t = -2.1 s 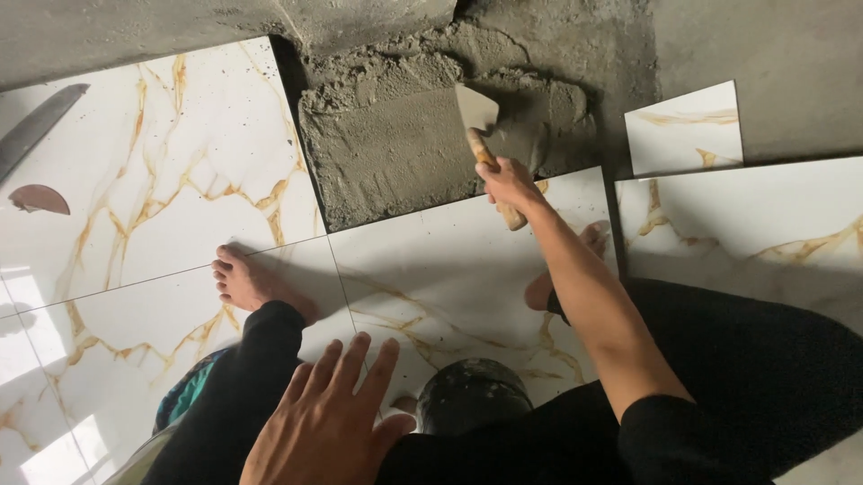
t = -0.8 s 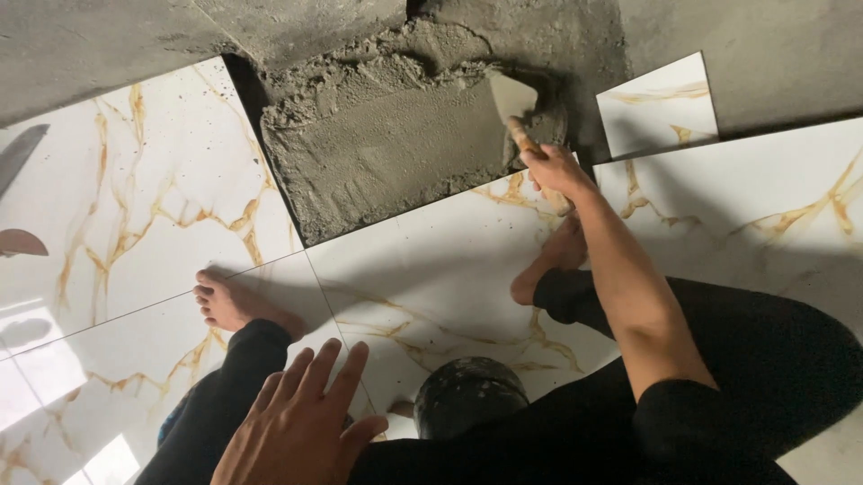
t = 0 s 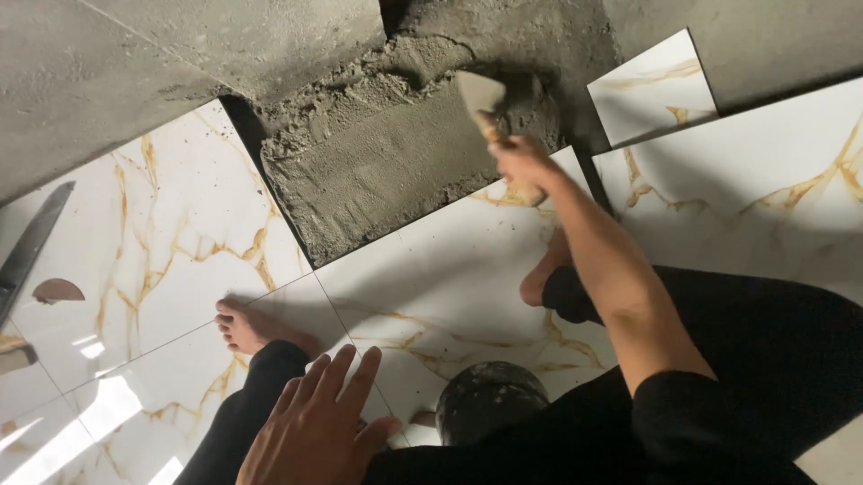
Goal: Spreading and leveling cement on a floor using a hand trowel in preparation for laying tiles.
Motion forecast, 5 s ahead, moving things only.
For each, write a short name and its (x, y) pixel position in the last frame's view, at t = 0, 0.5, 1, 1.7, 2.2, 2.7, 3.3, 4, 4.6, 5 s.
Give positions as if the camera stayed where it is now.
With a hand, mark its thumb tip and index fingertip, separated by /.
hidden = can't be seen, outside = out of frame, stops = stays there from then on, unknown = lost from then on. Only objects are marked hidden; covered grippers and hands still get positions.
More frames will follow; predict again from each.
wooden-handled trowel: (492, 132) (529, 170) (554, 137) (598, 152) (565, 143) (530, 132) (546, 141) (506, 165) (478, 185) (497, 168)
left hand: (395, 425)/(372, 351) (396, 415)/(376, 344) (395, 408)/(370, 342) (465, 351)/(440, 295) (443, 330)/(461, 303) (427, 428)/(403, 370) (386, 429)/(358, 360) (393, 420)/(368, 349) stops
right hand: (488, 149)/(491, 162) (545, 188)/(550, 183) (557, 161)/(563, 157) (551, 143)/(535, 167) unknown

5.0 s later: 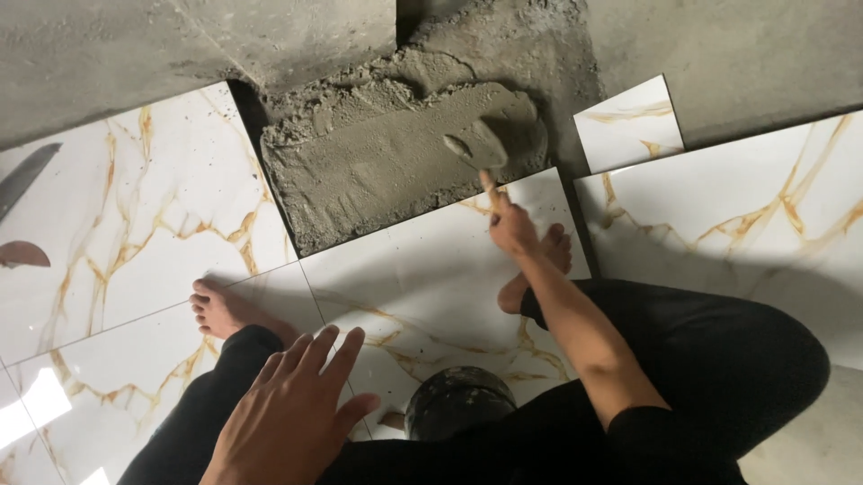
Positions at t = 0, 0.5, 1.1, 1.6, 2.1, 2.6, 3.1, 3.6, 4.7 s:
wooden-handled trowel: (488, 182) (462, 194) (365, 244) (419, 225) (508, 198) (359, 250) (445, 223) (523, 195) (540, 189)
left hand: (375, 402)/(355, 334) (383, 412)/(366, 341) (384, 433)/(360, 358) (389, 425)/(376, 349) (396, 425)/(379, 349) (389, 428)/(376, 353) (395, 419)/(381, 345) (398, 407)/(388, 337) (398, 391)/(382, 326)
right hand: (494, 215)/(497, 197) (470, 229)/(461, 210) (382, 272)/(381, 258) (428, 252)/(427, 250) (504, 223)/(499, 219) (373, 272)/(373, 274) (457, 246)/(451, 243) (536, 225)/(525, 221) (537, 208)/(531, 212)

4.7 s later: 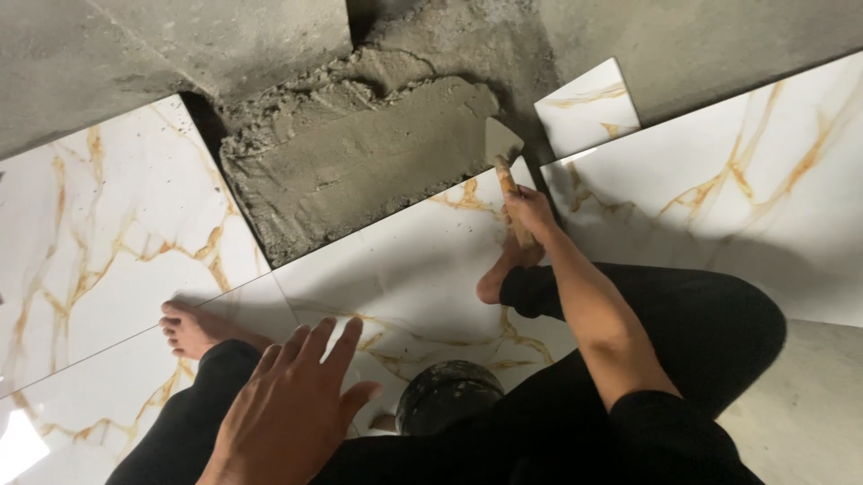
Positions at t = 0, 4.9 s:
wooden-handled trowel: (506, 175) (469, 126)
right hand: (504, 194)/(499, 199) (489, 144)/(484, 108)

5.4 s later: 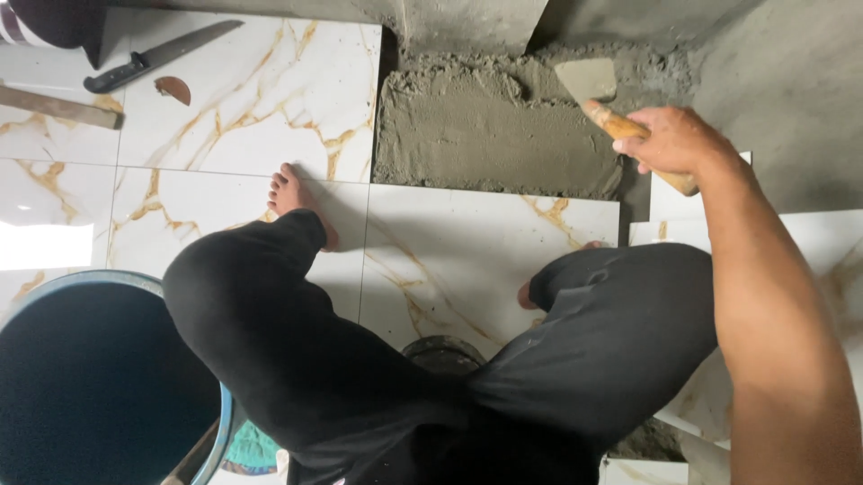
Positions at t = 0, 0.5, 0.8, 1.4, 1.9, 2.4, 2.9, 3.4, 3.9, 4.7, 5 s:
wooden-handled trowel: (607, 119) (628, 121) (640, 125) (619, 155) (589, 171) (571, 172) (497, 169) (434, 174) (397, 157) (416, 199) (419, 194)
right hand: (620, 143)/(624, 123) (637, 145)/(640, 135) (654, 149)/(658, 125) (601, 190)/(607, 192) (575, 187)/(578, 196) (555, 189)/(565, 199) (485, 194)/(497, 197) (436, 205)/(445, 201) (373, 203)/(401, 184) (430, 225)/(438, 223) (433, 219)/(441, 216)

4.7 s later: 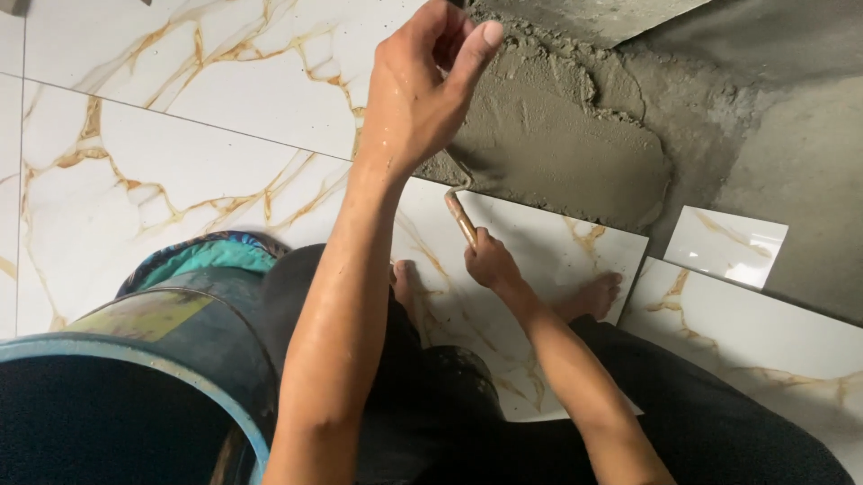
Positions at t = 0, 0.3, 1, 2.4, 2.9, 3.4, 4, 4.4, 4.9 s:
wooden-handled trowel: (457, 210) (462, 205) (463, 210) (460, 203) (546, 219) (461, 142) (454, 154) (471, 143) (480, 124)
left hand: (496, 23)/(461, 62) (499, 28)/(463, 67) (497, 32)/(469, 68) (524, 40)/(477, 73) (530, 29)/(491, 59) (537, 16)/(501, 49) (545, 17)/(512, 50) (543, 21)/(512, 52) (533, 19)/(502, 51)
right hand: (471, 246)/(477, 243) (476, 240)/(482, 235) (479, 242)/(488, 237) (454, 236)/(450, 233) (531, 244)/(524, 241) (456, 172)/(455, 179) (446, 172)/(448, 181) (460, 166)/(461, 176) (467, 149)/(467, 158)

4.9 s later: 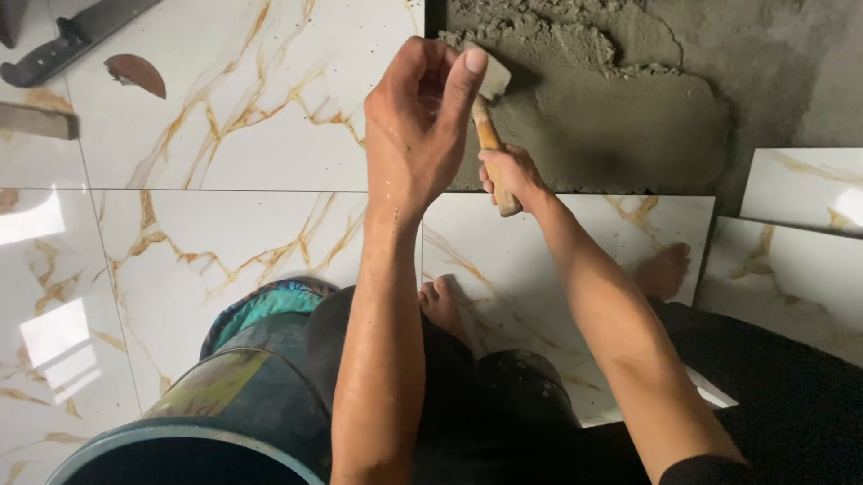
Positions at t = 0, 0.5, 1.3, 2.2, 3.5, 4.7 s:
wooden-handled trowel: (485, 127) (477, 120) (513, 112) (495, 139) (516, 146) (507, 162)
left hand: (475, 53)/(456, 88) (482, 52)/(463, 87) (491, 54)/(466, 90) (483, 46)/(458, 84) (457, 56)/(437, 96) (453, 56)/(435, 93)
right hand: (477, 156)/(479, 164) (468, 149)/(474, 158) (507, 151)/(518, 163) (493, 168)/(508, 169) (508, 154)/(521, 145) (509, 177)/(522, 167)

